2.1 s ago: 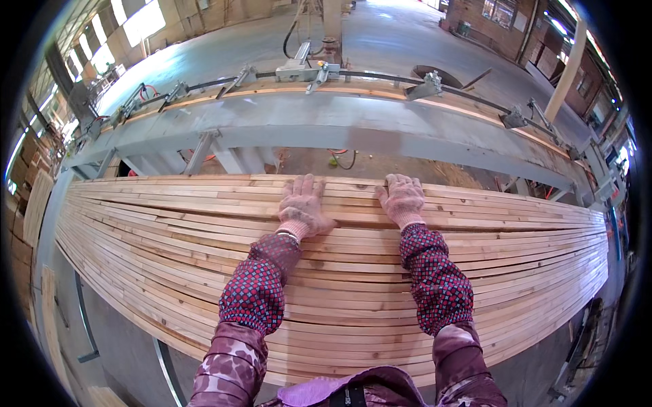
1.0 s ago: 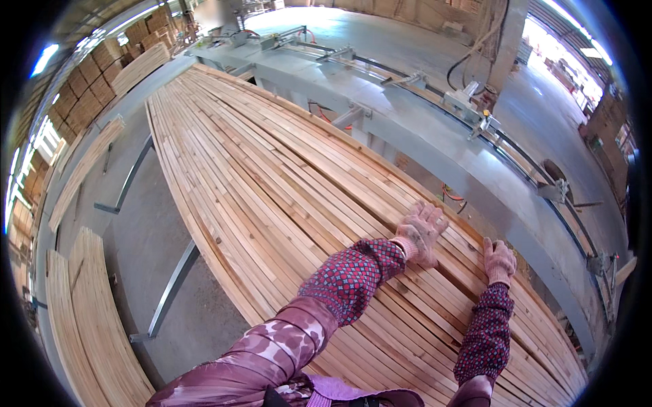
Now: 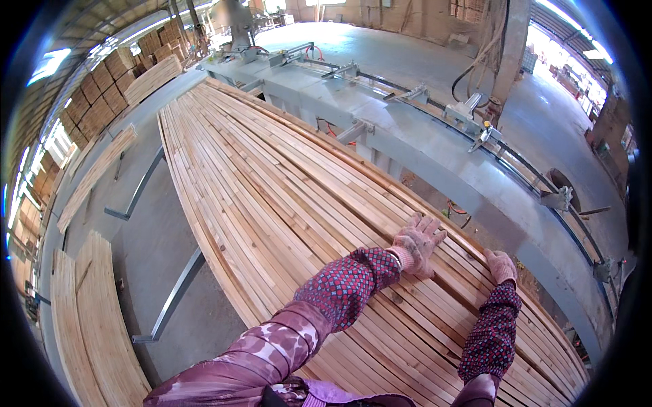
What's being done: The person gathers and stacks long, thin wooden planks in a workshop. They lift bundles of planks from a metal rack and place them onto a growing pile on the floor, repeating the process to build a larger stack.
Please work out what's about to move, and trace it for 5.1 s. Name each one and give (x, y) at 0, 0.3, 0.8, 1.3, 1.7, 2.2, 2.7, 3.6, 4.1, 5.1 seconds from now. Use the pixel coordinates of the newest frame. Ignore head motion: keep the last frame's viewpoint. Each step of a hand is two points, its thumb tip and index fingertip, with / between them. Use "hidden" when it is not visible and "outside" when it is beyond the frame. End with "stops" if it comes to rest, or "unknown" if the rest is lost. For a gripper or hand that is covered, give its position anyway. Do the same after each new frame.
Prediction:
long thin wooden plank: (433, 215) (437, 218) (451, 226) (458, 223) (460, 237) (470, 241) (471, 242) (471, 241) (475, 243) (470, 244)
left hand: (432, 269)/(441, 231) (435, 273)/(444, 231) (432, 273)/(450, 231) (435, 273)/(454, 232) (431, 266)/(451, 227) (434, 270)/(451, 246) (430, 267)/(440, 253) (432, 270)/(444, 253) (434, 268)/(454, 228) (432, 267)/(451, 228)

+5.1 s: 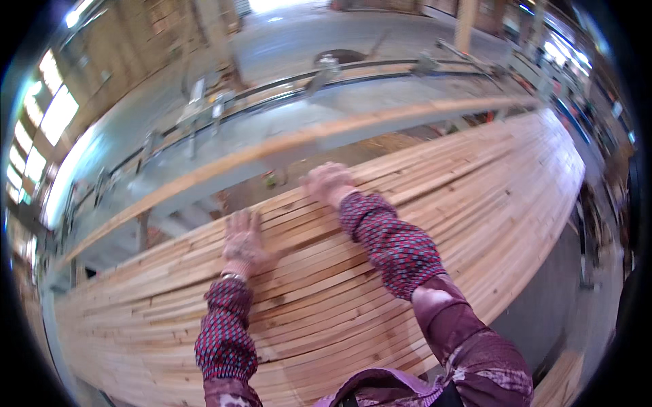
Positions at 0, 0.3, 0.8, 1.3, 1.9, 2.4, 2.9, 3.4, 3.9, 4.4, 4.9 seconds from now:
long thin wooden plank: (270, 149) (261, 195) (268, 192) (261, 194) (262, 199) (276, 193) stops
left hand: (277, 252)/(254, 212) (275, 254)/(253, 217) (286, 256)/(259, 215) (286, 255)/(261, 215) (284, 256)/(262, 216) (266, 252)/(251, 214) stops
right hand: (305, 181)/(315, 179) (307, 185)/(309, 169) (311, 174)/(320, 166) (313, 174)/(326, 165) (310, 184)/(323, 177) (295, 185)/(311, 177) stops

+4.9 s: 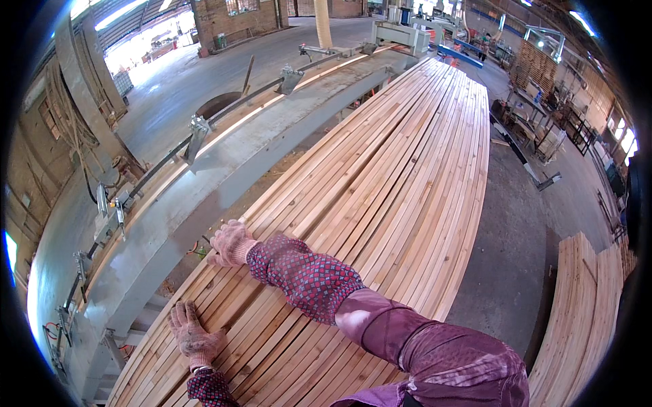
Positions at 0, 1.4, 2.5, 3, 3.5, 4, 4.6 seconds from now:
long thin wooden plank: (168, 181) (168, 181) (191, 262) (196, 268) (190, 284) (191, 281) (165, 324)
left hand: (219, 331)/(189, 304) (223, 318)/(189, 292) (222, 321)/(188, 295) (242, 332)/(203, 307) (239, 333)/(200, 307) (240, 332)/(207, 308) (205, 372)/(169, 347)
right hand: (210, 261)/(221, 245) (213, 246)/(222, 235) (210, 252)/(211, 229) (213, 237)/(230, 229) (220, 260)/(233, 247) (227, 259)/(239, 243) (185, 310)/(198, 292)

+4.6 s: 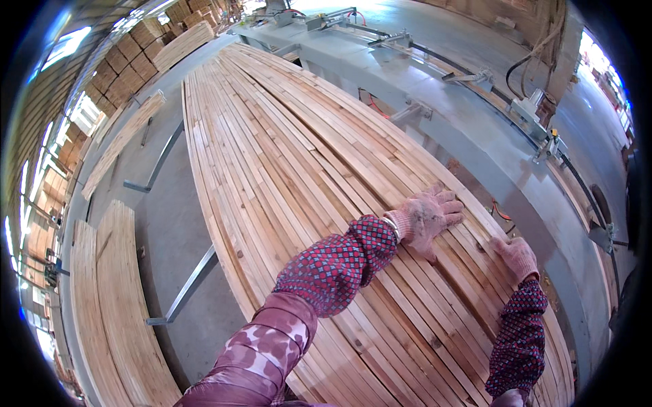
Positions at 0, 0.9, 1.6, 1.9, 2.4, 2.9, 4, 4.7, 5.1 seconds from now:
long thin wooden plank: (471, 203) (517, 273) (521, 268) (523, 268) (529, 277) (527, 271) (524, 270) (518, 246) (509, 237)
left hand: (432, 256)/(460, 216) (489, 253)/(492, 227) (495, 246)/(496, 223) (495, 248)/(496, 224) (502, 259)/(503, 236) (506, 258)/(502, 234) (508, 261)/(504, 236) (511, 263)/(511, 231) (485, 294)/(491, 256)
right hand: (494, 241)/(502, 252) (533, 292)/(535, 301) (537, 289)/(539, 296) (536, 289)/(539, 296) (540, 294)/(542, 301) (542, 291)/(542, 298) (549, 288)/(553, 287) (530, 251)/(530, 259) (527, 256)/(530, 263)

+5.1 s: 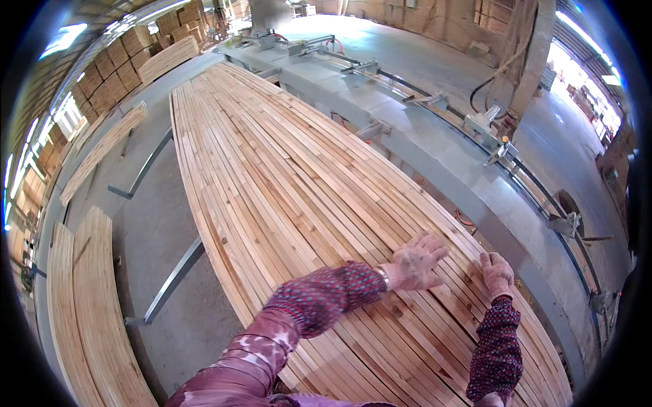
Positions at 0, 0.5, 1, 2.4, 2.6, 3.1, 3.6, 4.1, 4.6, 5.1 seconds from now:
long thin wooden plank: (464, 234) (457, 221) (444, 198) hidden hidden hidden hidden hidden hidden hidden
long thin wooden plank: hidden hidden hidden (336, 181) (336, 181) (336, 181) (336, 181) (171, 137) (190, 121) (181, 109)
bundle of long wooden planks: hidden hidden hidden (349, 141) (349, 141) (349, 141) (349, 141) (349, 141) (349, 141) (204, 114)
left hand: (442, 283)/(444, 249) (262, 311)/(238, 296) (280, 324)/(256, 311) (116, 320)/(119, 323) (103, 293)/(106, 295) (116, 234)/(119, 233) (125, 198)/(127, 199) (165, 110)/(169, 110) (197, 77)/(201, 74) (209, 93)/(211, 95)
right hand: (486, 252)/(490, 260) (479, 240)/(484, 249) (459, 223)/(465, 220) (189, 314)/(201, 324) (170, 297)/(182, 306) (143, 223)/(149, 225) (157, 140)/(164, 144) (179, 125)/(183, 127) (188, 113)/(193, 113) (183, 97)/(185, 107)

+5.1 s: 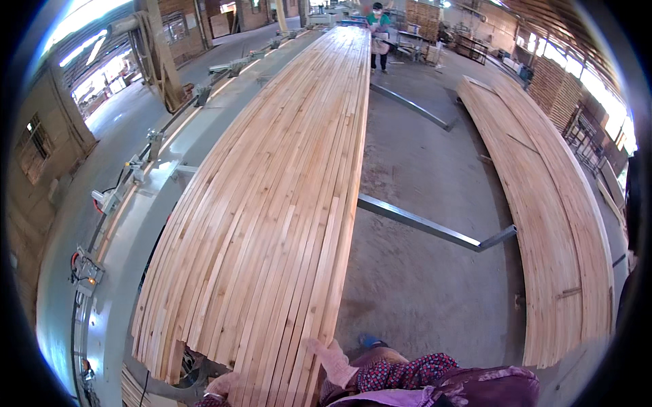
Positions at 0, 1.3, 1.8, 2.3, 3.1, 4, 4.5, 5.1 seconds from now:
bundle of long wooden planks: (321, 198) (423, 229) (553, 271) (579, 271) (587, 275) (584, 283) (586, 286) (577, 280)
left hand: (237, 381)/(239, 378) (325, 336)/(344, 323) (510, 328)/(519, 315) (562, 328)/(556, 326) (573, 333)/(567, 332) (581, 326)/(578, 325) (582, 327)/(575, 329) (581, 327)/(576, 331)
right hand: (308, 339)/(320, 335) (406, 376)/(382, 375) (516, 359)/(500, 358) (548, 350)/(533, 357) (577, 340)/(568, 347) (576, 335)/(571, 337) (582, 346)/(578, 346) (561, 347)/(561, 345)

